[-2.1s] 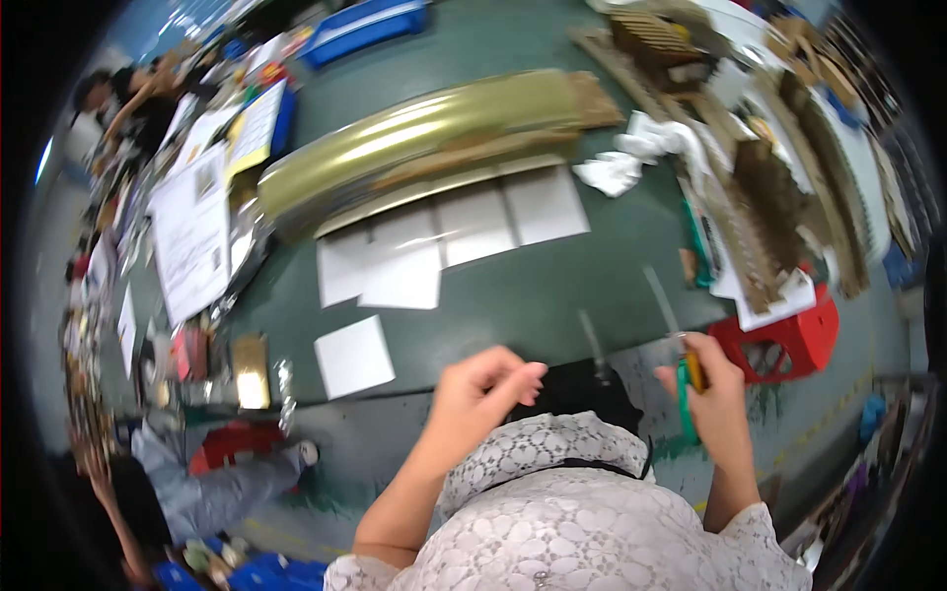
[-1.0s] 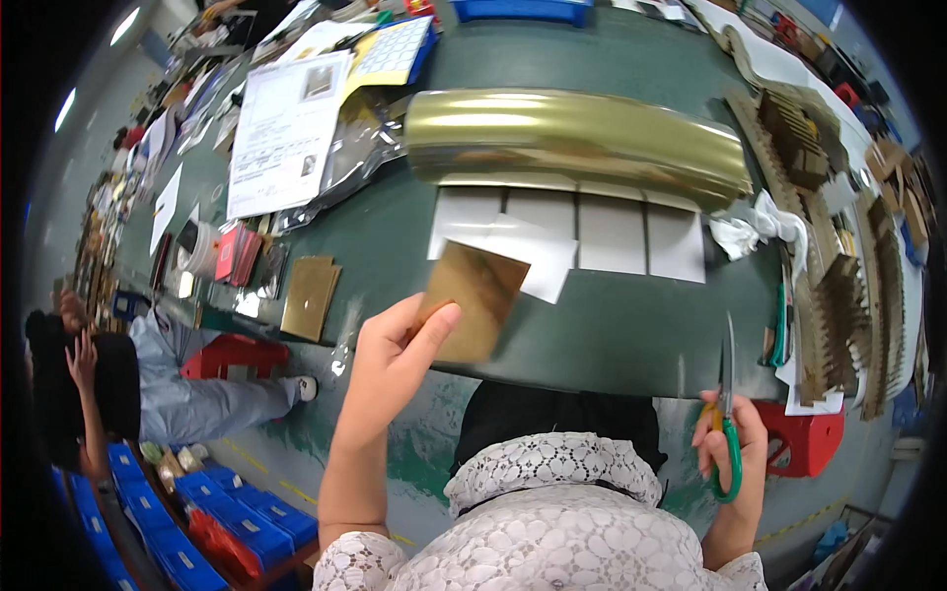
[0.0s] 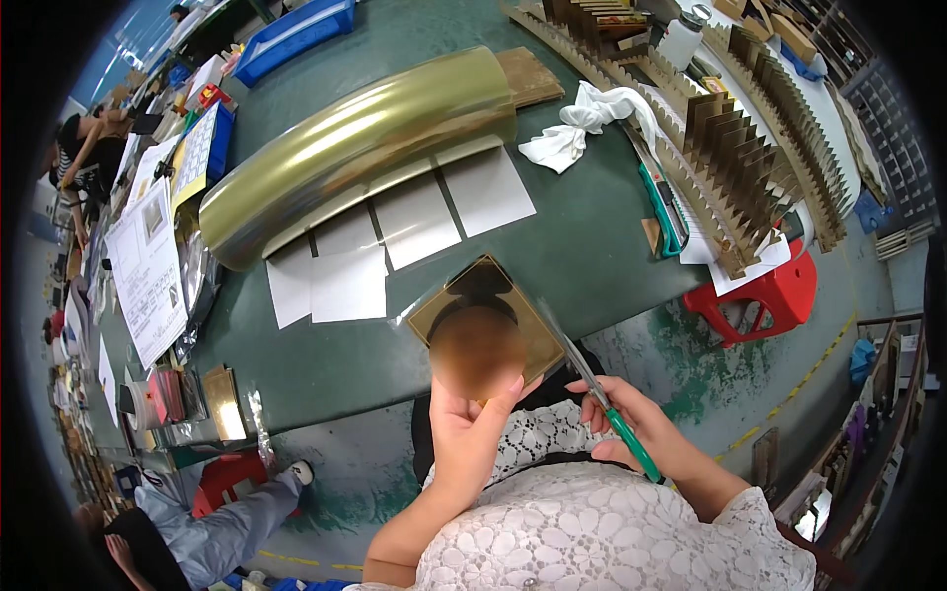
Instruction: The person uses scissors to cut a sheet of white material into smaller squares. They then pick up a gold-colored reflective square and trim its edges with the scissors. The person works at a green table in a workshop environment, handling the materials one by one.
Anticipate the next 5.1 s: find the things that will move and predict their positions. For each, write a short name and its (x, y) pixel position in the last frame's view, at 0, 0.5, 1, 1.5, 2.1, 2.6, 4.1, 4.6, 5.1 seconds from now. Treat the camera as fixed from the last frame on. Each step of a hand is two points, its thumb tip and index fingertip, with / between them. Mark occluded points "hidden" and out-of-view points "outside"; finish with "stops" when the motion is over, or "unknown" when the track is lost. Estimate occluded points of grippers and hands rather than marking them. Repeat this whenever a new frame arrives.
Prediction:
green and yellow handled scissors: (607, 411) (606, 412) (604, 407) (579, 394) (599, 404) (644, 365) (597, 325) (604, 346) (623, 339)
gold reflective square: (485, 325) (484, 331) (495, 340) (512, 370) (443, 389) (453, 357) (417, 363) (422, 363) (517, 330)
left hand: (512, 377)/(481, 332) (513, 379)/(483, 333) (522, 384)/(500, 347) (526, 413)/(510, 377) (433, 417)/(422, 388) (429, 377)/(433, 353) (402, 380)/(408, 359) (407, 379)/(412, 355) (491, 338)/(510, 317)
right hand: (584, 460)/(576, 388) (579, 459)/(575, 391) (576, 442)/(575, 395) (556, 416)/(555, 392) (607, 406)/(567, 409) (612, 384)/(619, 353) (588, 339)/(598, 308) (576, 352)/(584, 319) (598, 344)/(603, 318)

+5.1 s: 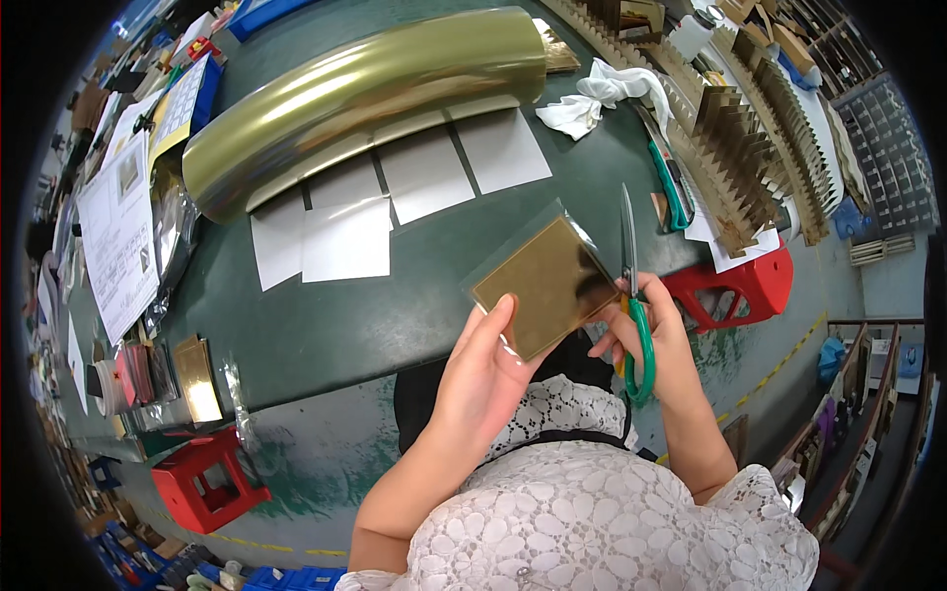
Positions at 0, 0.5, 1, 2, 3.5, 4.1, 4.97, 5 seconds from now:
green and yellow handled scissors: (633, 307) (637, 357) (628, 376) (627, 375) (613, 399) (611, 393) stops
gold reflective square: (545, 288) (506, 285) (519, 313) (516, 318) (479, 328) (493, 329) stops
left hand: (506, 300)/(524, 279) (483, 305)/(482, 280) (496, 338)/(486, 308) (496, 342)/(487, 316) (480, 337)/(424, 280) (498, 345)/(437, 287) (498, 345)/(443, 289) (499, 345)/(445, 288)
right hand: (610, 311)/(612, 287) (607, 395)/(605, 342) (597, 421)/(592, 358) (597, 419)/(596, 359) (591, 448)/(574, 381) (587, 444)/(572, 376) stops

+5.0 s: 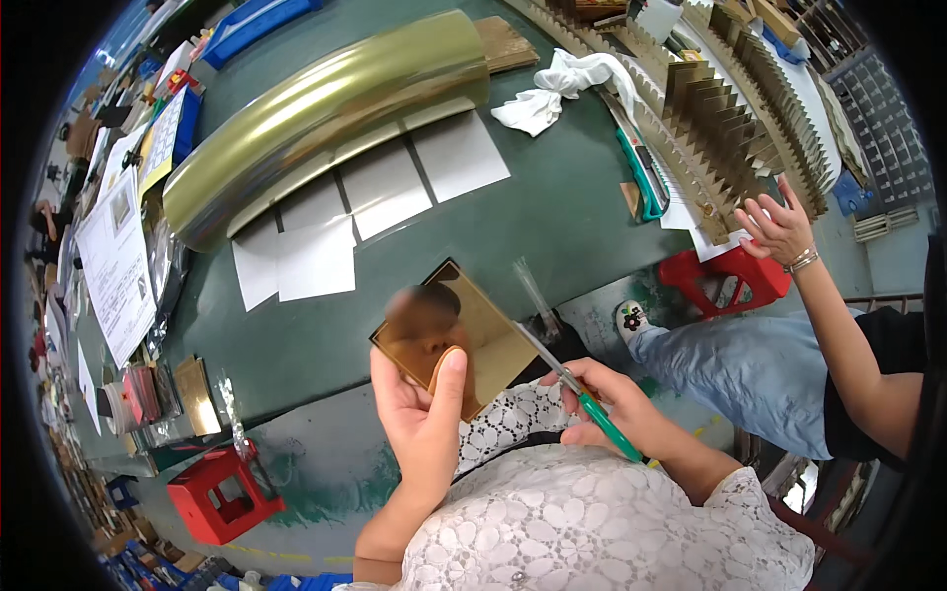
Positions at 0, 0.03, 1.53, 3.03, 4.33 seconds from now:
green and yellow handled scissors: (582, 396) (582, 396) (621, 323) (589, 194) (589, 194)
gold reflective square: (454, 337) (455, 336) (465, 366) (586, 276) (495, 314)
gold reflective square: hidden hidden hidden (471, 453) (441, 453)
left hand: (453, 355)/(400, 302) (454, 355)/(402, 302) (449, 382)/(438, 355) (482, 355)/(507, 337) (449, 366)/(469, 384)
right hand: (552, 447)/(547, 383) (553, 446)/(549, 383) (597, 342)/(603, 299) (590, 345)/(616, 209) (545, 386)/(573, 215)

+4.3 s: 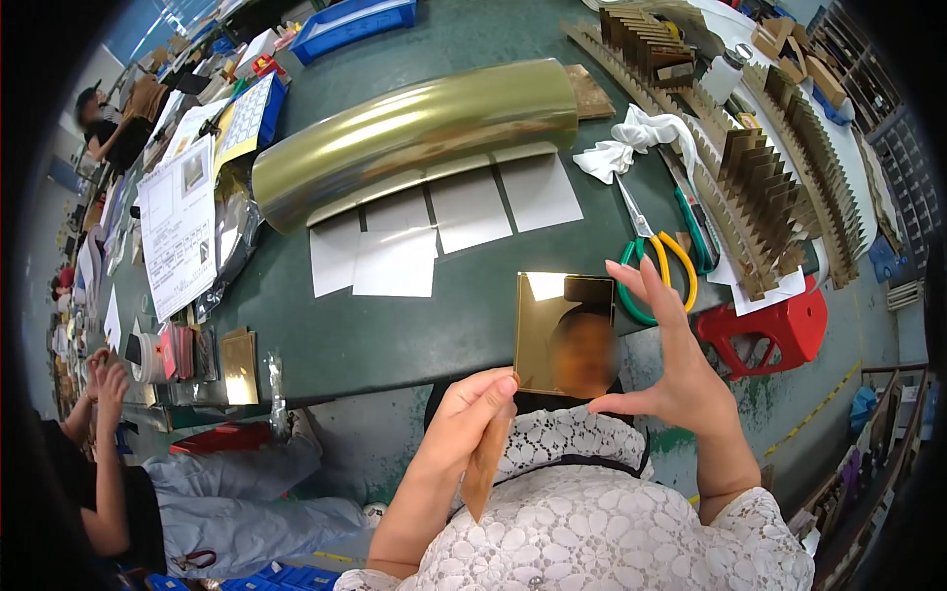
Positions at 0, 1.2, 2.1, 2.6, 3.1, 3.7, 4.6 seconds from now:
gold reflective square: (565, 334) (566, 325) (615, 291) (787, 282) (777, 258) (643, 297) (792, 262)
gold reflective square: (488, 455) (488, 454) (546, 428) (494, 405) (493, 400) (549, 449) (492, 441)
left hand: (512, 377)/(525, 396) (507, 371)/(524, 383) (524, 355)/(551, 349) (478, 345)/(494, 370) (478, 354)/(494, 374) (557, 373)/(572, 353) (482, 370)/(503, 377)
right hand: (595, 405)/(644, 257) (590, 401)/(620, 259) (604, 357)/(636, 251) (766, 299)/(845, 279) (761, 269)/(824, 241) (633, 366)/(680, 248) (758, 278)/(843, 240)

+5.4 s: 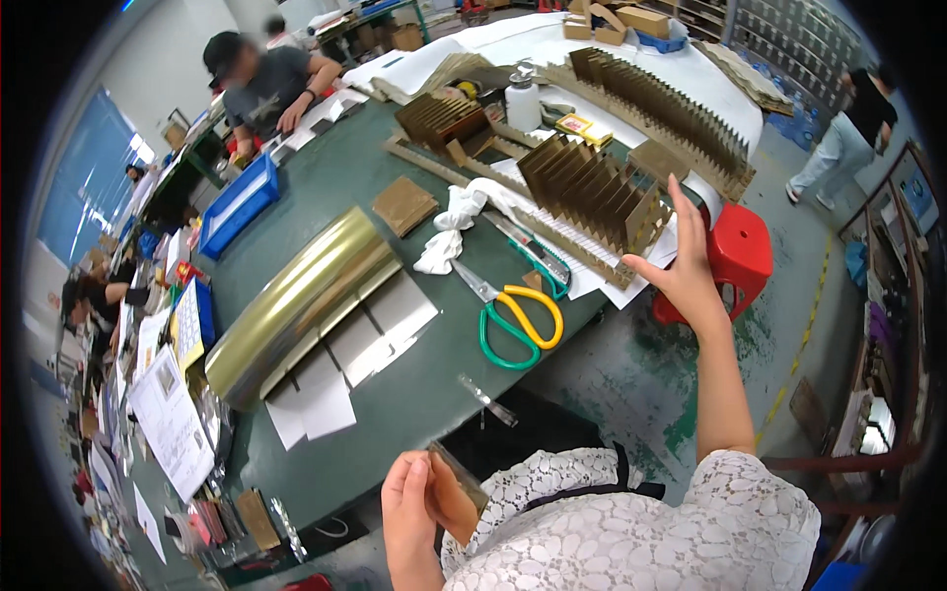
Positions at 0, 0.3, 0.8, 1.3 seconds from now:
gold reflective square: (456, 498) (470, 506) (439, 479) (424, 442)
left hand: (418, 458)/(434, 462) (436, 487)/(437, 486) (397, 492)/(394, 465) (395, 451)/(404, 434)
right hand: (633, 256)/(676, 180) (516, 466)/(481, 384) (453, 458)/(430, 395) (535, 336)/(526, 295)

